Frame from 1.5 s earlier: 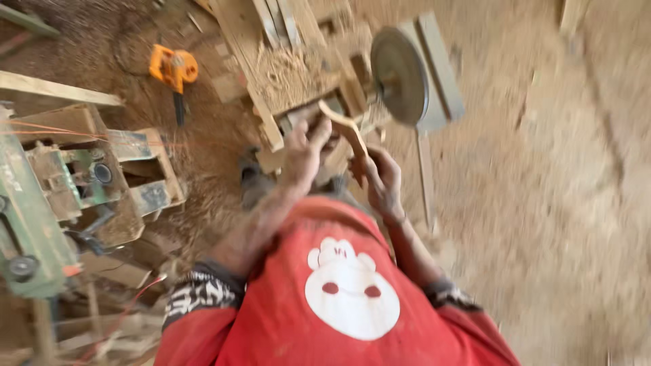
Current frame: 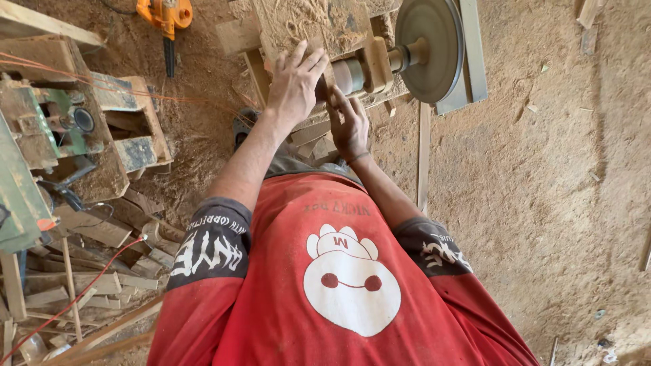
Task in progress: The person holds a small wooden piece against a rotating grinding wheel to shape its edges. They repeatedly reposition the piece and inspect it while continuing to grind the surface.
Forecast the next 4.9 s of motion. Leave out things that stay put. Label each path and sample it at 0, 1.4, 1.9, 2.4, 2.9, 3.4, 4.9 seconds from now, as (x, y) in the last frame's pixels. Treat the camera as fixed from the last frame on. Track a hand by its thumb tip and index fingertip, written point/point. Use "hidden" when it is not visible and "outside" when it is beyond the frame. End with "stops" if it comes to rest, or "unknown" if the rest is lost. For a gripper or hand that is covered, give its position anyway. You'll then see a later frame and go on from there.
small curved wooden piece: (327, 77) (327, 73) (332, 77) (328, 83) (330, 90) (328, 72) (329, 76)
left hand: (305, 78)/(324, 53) (311, 65)/(327, 40) (313, 77)/(331, 51) (302, 80)/(323, 57) (311, 84)/(323, 69) (320, 74)/(324, 44) (307, 80)/(326, 54)
right hand: (329, 105)/(334, 85) (321, 98)/(329, 75) (327, 96)/(333, 80) (328, 107)/(332, 90) (331, 116)/(335, 99) (326, 95)/(331, 79) (324, 97)/(330, 85)

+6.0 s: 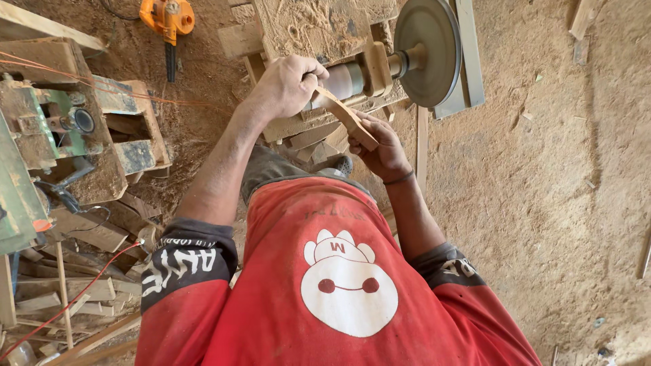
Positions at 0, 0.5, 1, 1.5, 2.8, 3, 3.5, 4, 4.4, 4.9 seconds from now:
small curved wooden piece: (346, 116) (337, 88) (323, 73) (320, 78) (320, 83) (322, 88) (326, 94) (327, 100) (330, 105) (341, 129)
left hand: (309, 77)/(320, 79) (302, 74)/(321, 62) (300, 60)/(318, 41) (300, 69)/(314, 51) (304, 73)/(319, 57) (308, 74)/(320, 58) (313, 88)/(324, 68) (310, 93)/(325, 75) (312, 101)/(326, 84) (332, 124)/(339, 105)
right hand: (368, 121)/(349, 111) (343, 110)/(349, 91) (325, 99)/(327, 80) (321, 108)/(324, 90) (317, 108)/(321, 91) (317, 108)/(322, 94) (322, 111)/(326, 103) (320, 113)/(327, 106) (324, 120)/(333, 110) (339, 150)/(347, 135)

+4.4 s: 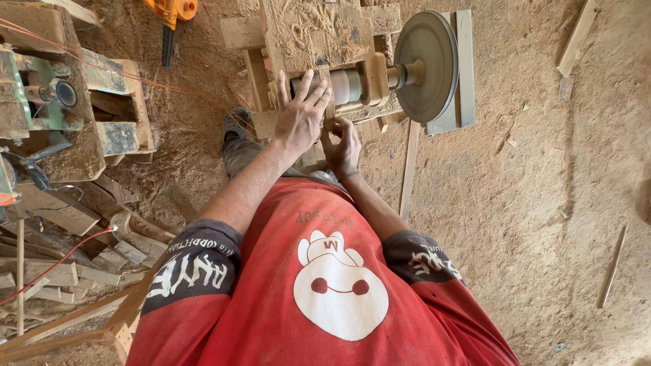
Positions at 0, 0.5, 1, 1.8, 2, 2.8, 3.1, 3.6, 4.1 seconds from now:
small curved wooden piece: (330, 110) (337, 135) (355, 116) (334, 119) (334, 98) (328, 75) (327, 82) (327, 86) (330, 93)
left hand: (312, 104)/(327, 89) (329, 129)/(338, 111) (341, 142)/(348, 116) (326, 103)/(326, 108) (313, 78)/(301, 56) (306, 67)/(324, 48) (307, 72)/(323, 59) (308, 77)/(325, 65) (317, 83)/(329, 72)
right hand: (321, 124)/(332, 115) (333, 155)/(343, 142) (377, 147)/(359, 121) (337, 143)/(351, 130) (333, 126)/(345, 111) (327, 99)/(333, 83) (323, 107)/(332, 94) (322, 107)/(330, 97) (323, 110)/(330, 104)

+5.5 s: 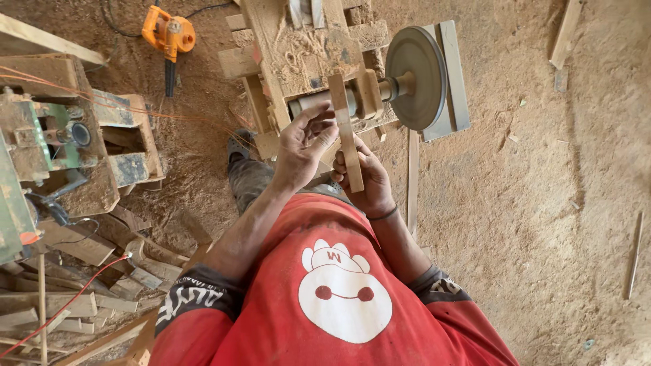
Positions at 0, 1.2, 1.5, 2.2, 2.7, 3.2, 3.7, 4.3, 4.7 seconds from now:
small curved wooden piece: (345, 132) (326, 99) (326, 101) (321, 107) (332, 91) (325, 96) (330, 124) (328, 103) (326, 114)
left hand: (334, 130)/(330, 105) (305, 94)/(320, 76) (306, 97)/(321, 81) (320, 102)/(321, 88) (321, 93)/(321, 62) (319, 78)/(313, 71) (320, 110)/(308, 95) (304, 101)/(323, 81) (305, 105)/(320, 92)
right hand: (363, 155)/(345, 133) (325, 123)/(331, 102) (323, 126)/(329, 108) (324, 124)/(327, 107) (334, 113)/(341, 95) (342, 104)/(328, 95) (331, 145)/(332, 135) (328, 119)/(331, 118) (330, 127)/(331, 128)

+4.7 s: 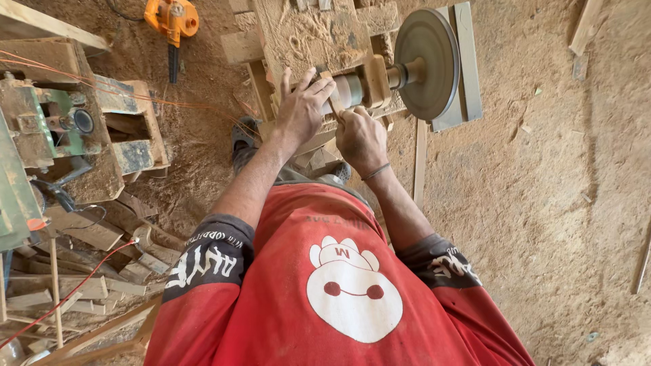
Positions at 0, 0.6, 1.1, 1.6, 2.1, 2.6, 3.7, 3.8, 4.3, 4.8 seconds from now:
small curved wooden piece: (336, 106) (334, 117) (333, 127) (336, 131) (335, 132) (334, 132) (336, 120) (337, 121) (336, 129) (339, 135)
left hand: (314, 96)/(329, 82) (311, 111)/(329, 96) (313, 128)/(328, 107) (317, 136)/(332, 110) (311, 138)/(331, 112) (313, 140)/(330, 109) (319, 124)/(329, 94) (319, 128)/(330, 99) (316, 140)/(332, 109) (328, 144)/(338, 107)
right hand: (339, 120)/(341, 121) (334, 138)/(334, 128) (336, 150)/(334, 131) (336, 152)/(336, 134) (334, 154)/(334, 136) (331, 151)/(332, 132) (337, 138)/(337, 130) (337, 144)/(336, 132) (334, 149)/(334, 132) (337, 146)/(336, 127)

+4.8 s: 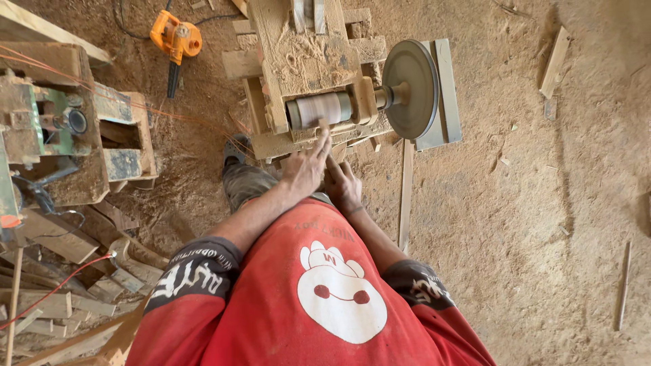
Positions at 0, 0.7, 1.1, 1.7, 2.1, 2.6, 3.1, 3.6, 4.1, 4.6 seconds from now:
small curved wooden piece: (330, 159) (343, 159) (339, 153) (330, 127) (327, 125) (330, 130) (330, 140) (327, 150) (327, 148) (329, 138)
left hand: (319, 166)/(330, 132) (335, 160)/(338, 137) (327, 155)/(320, 130) (307, 122)/(324, 105) (307, 123)/(323, 104) (307, 124)/(325, 109) (308, 134)/(324, 120) (305, 149)/(324, 125) (310, 154)/(326, 127) (305, 142)/(322, 117)
right hand: (328, 169)/(328, 150) (365, 182)/(352, 185) (348, 178)/(342, 164) (329, 141)/(328, 129) (327, 142)/(327, 124) (331, 152)/(328, 133) (332, 162)/(331, 147) (326, 167)/(327, 147) (322, 165)/(325, 140) (332, 153)/(333, 149)

